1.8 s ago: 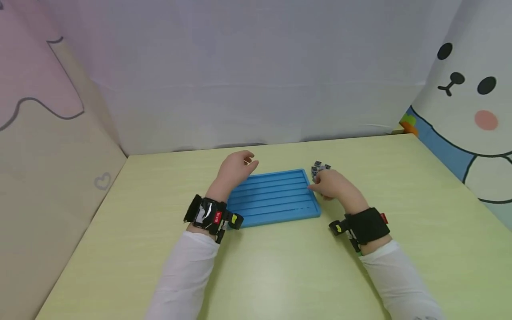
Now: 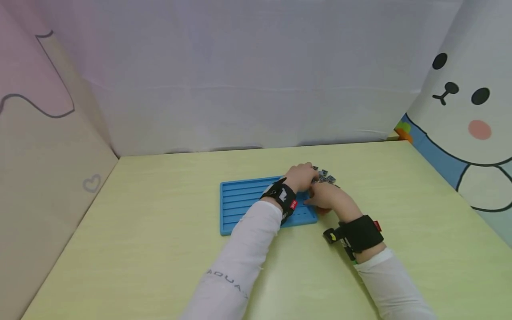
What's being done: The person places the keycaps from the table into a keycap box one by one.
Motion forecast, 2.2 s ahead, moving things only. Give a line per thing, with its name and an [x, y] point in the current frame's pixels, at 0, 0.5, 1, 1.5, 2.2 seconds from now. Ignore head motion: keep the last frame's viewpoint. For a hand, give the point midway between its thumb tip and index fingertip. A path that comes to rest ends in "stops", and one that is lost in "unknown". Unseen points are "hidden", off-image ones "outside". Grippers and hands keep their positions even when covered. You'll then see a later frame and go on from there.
small gray keycap: hidden hidden hidden [314, 180] [304, 154]
left hand: [316, 181] [315, 182] [315, 182] [315, 184] [311, 156]

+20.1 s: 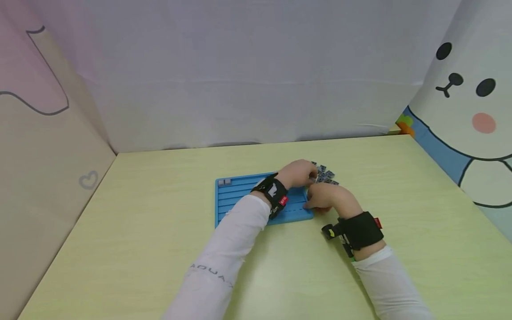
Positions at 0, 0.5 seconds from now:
small gray keycap: [313, 179] [305, 167]
left hand: [315, 180] [309, 170]

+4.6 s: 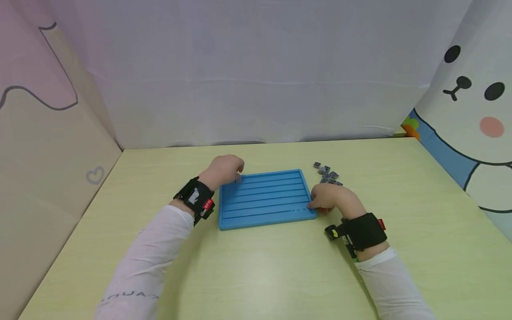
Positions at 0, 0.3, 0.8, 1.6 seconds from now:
left hand: [239, 176] [239, 178] [276, 163] [322, 171]

